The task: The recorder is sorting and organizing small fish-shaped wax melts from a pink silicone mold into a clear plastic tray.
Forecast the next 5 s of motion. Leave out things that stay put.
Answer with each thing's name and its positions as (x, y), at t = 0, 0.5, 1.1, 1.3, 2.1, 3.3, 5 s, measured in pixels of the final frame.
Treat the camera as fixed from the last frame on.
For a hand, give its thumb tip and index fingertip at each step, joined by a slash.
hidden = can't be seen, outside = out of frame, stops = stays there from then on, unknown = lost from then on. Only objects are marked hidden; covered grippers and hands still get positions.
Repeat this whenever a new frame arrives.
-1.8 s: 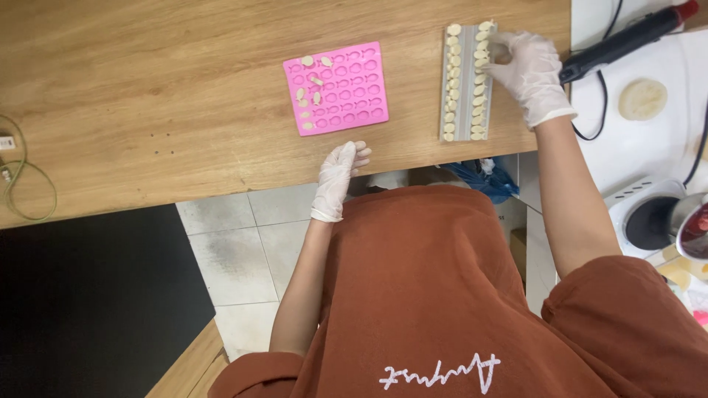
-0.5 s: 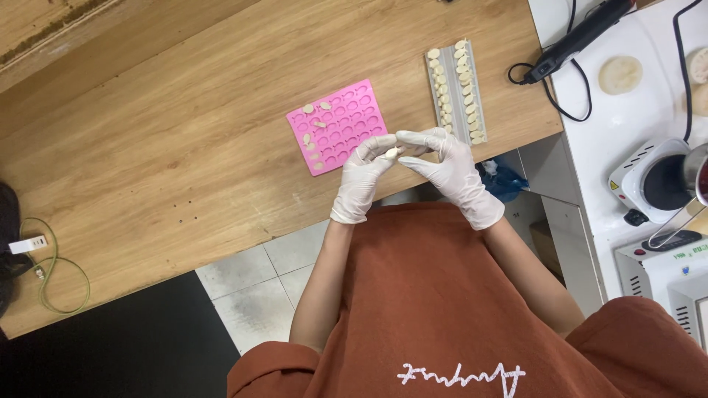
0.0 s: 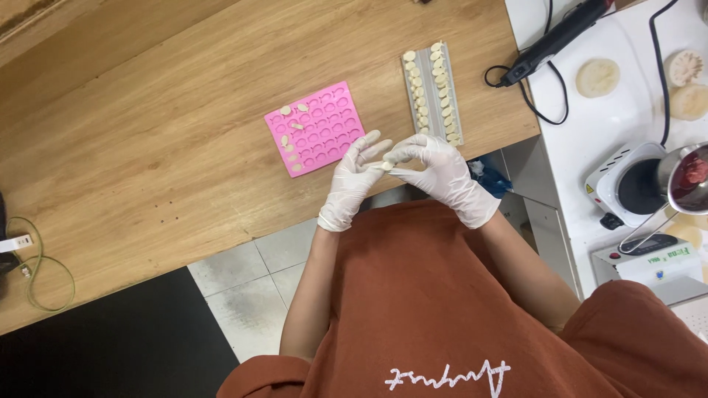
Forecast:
cream fish-shaped wax melt: (387, 166) (446, 83) (444, 83) (449, 107) stops
left hand: (385, 165)/(376, 134) (377, 176)/(372, 159) (376, 177)/(372, 160) (374, 178)/(371, 162) (363, 179)/(362, 164) (300, 182)/(302, 176) unknown
right hand: (392, 172)/(391, 157) (446, 92)/(448, 78) (448, 91)/(449, 78) (450, 89)/(451, 77) (432, 76)/(435, 63) (462, 86)/(458, 75) (435, 95)/(441, 71)

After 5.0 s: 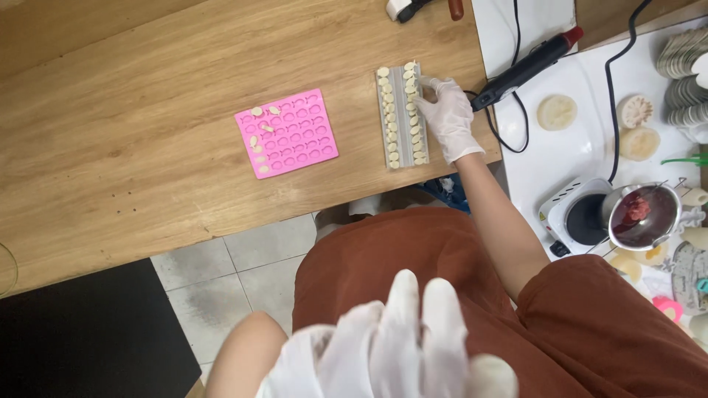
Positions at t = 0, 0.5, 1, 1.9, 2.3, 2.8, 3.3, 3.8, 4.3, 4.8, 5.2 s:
cream fish-shaped wax melt: (253, 140) (253, 140) (253, 140) (253, 140) (253, 140) (253, 140) (253, 140) (253, 140) (253, 140) (253, 140) (262, 156)
right hand: (414, 103)/(421, 82) (414, 103)/(421, 99) (428, 84)/(432, 81) (424, 111)/(429, 96) (427, 119)/(429, 105) (428, 100)/(428, 87) (427, 103)/(429, 90) (422, 126)/(428, 113) (424, 110)/(426, 99) (421, 120)/(426, 109) (363, 174)/(360, 162)

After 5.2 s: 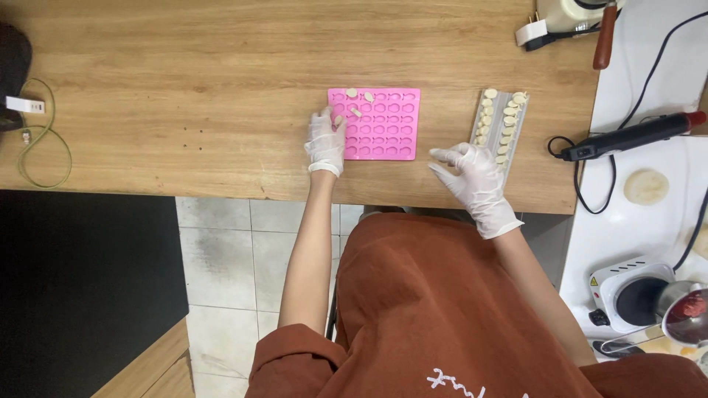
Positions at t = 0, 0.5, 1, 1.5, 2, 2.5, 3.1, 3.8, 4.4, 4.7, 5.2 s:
cream fish-shaped wax melt: (338, 119) (345, 122) (345, 122) (404, 148) (442, 167) (494, 168) (492, 169) (523, 120) stops
cream fish-shaped wax melt: (368, 96) (368, 96) (368, 96) (368, 96) (368, 96) (368, 96) (368, 96) (368, 96) (368, 96) (368, 96) (410, 114)
left hand: (343, 121)/(330, 108) (340, 121)/(338, 113) (350, 129)/(345, 122) (401, 152)/(396, 146) (438, 168)/(437, 154) (487, 182)/(488, 160) (484, 166)/(483, 159) (441, 163)/(443, 160) (424, 168)/(426, 164) (391, 148)/(391, 145) (384, 100)/(379, 88)
right hand: (433, 167)/(435, 155) (445, 174)/(448, 162) (441, 181)/(442, 171) (427, 169)/(429, 146) (444, 176)/(448, 160) (502, 173)/(496, 162) (498, 176)/(497, 162) (520, 127)/(529, 115) (522, 126)/(532, 112) (514, 133)/(524, 119) (464, 152)/(473, 137)

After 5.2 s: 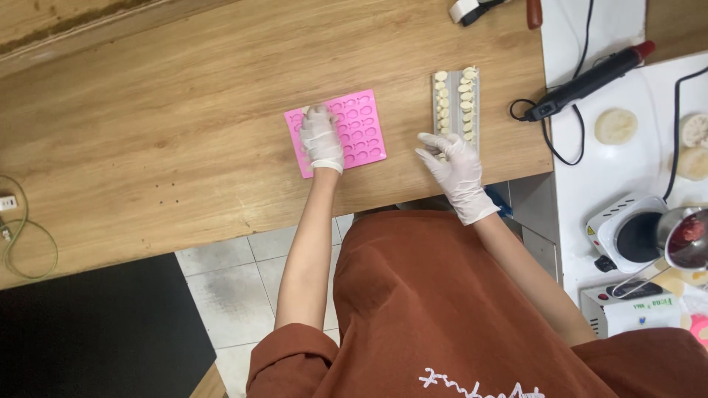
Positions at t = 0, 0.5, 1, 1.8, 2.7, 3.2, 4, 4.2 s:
cream fish-shaped wax melt: (359, 121) (415, 141) (421, 152) (459, 108) (466, 103) stops
cream fish-shaped wax melt: (306, 109) (306, 109) (306, 109) (306, 109) (306, 109) (292, 105) (385, 154) (405, 165)
left hand: (334, 116)/(326, 107) (419, 142)/(417, 133) (426, 151)/(424, 123) (402, 171)/(396, 144) (318, 135)/(310, 125) (299, 102)/(297, 98) (366, 124)/(371, 118) (410, 162)/(409, 150)
right hand: (419, 152)/(423, 136) (425, 150)/(422, 128) (432, 156)/(434, 143) (461, 116)/(465, 102) (458, 124)/(465, 117) (436, 140)/(442, 127) (416, 160)/(420, 132) (422, 179)/(421, 152)

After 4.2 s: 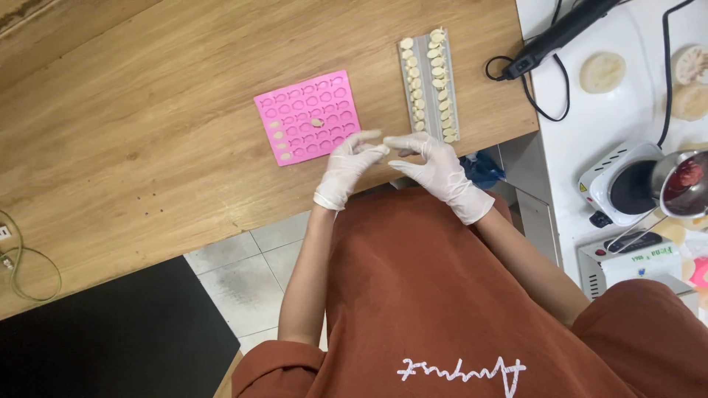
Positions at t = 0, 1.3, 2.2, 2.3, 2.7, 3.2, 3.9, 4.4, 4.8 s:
cream fish-shaped wax melt: (383, 149) (422, 119) hidden hidden hidden hidden hidden hidden hidden
cream fish-shaped wax melt: (316, 123) (316, 123) (316, 123) (310, 117) (357, 131) (426, 152) (439, 89) stops
left hand: (381, 148)/(380, 135) (397, 135)/(391, 130) (344, 135)/(341, 133) (320, 122)/(309, 115) (322, 119)/(318, 117) (416, 150)/(415, 143) (397, 153)/(395, 146) stops
right hand: (393, 165)/(389, 138) (423, 130)/(429, 113) (428, 124)/(433, 113) (428, 126)/(433, 116) (431, 142)/(436, 127) (429, 161)/(430, 144) (441, 97)/(442, 82) stops

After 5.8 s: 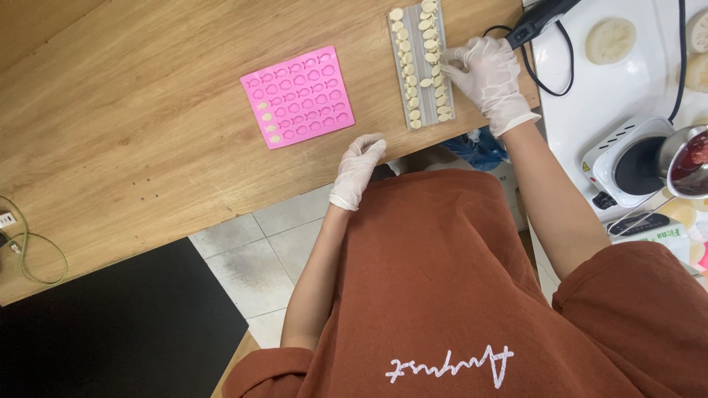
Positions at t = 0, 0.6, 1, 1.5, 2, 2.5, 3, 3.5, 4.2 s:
cream fish-shaped wax melt: (429, 4) (429, 4) (429, 4) (429, 4) (415, 41) (408, 39) stops
left hand: (382, 143)/(381, 136) (380, 145)/(378, 138) (375, 145)/(373, 140) (289, 189)/(279, 214) (292, 187)/(284, 210) (294, 184)/(286, 206) stops
right hand: (441, 73)/(448, 58) (434, 65)/(441, 54) (443, 48)/(449, 34) (443, 39)/(443, 15) (428, 39)/(426, 28) (416, 40)/(416, 25) (430, 47)/(427, 34) (426, 49)/(424, 40) (417, 57)/(424, 41)

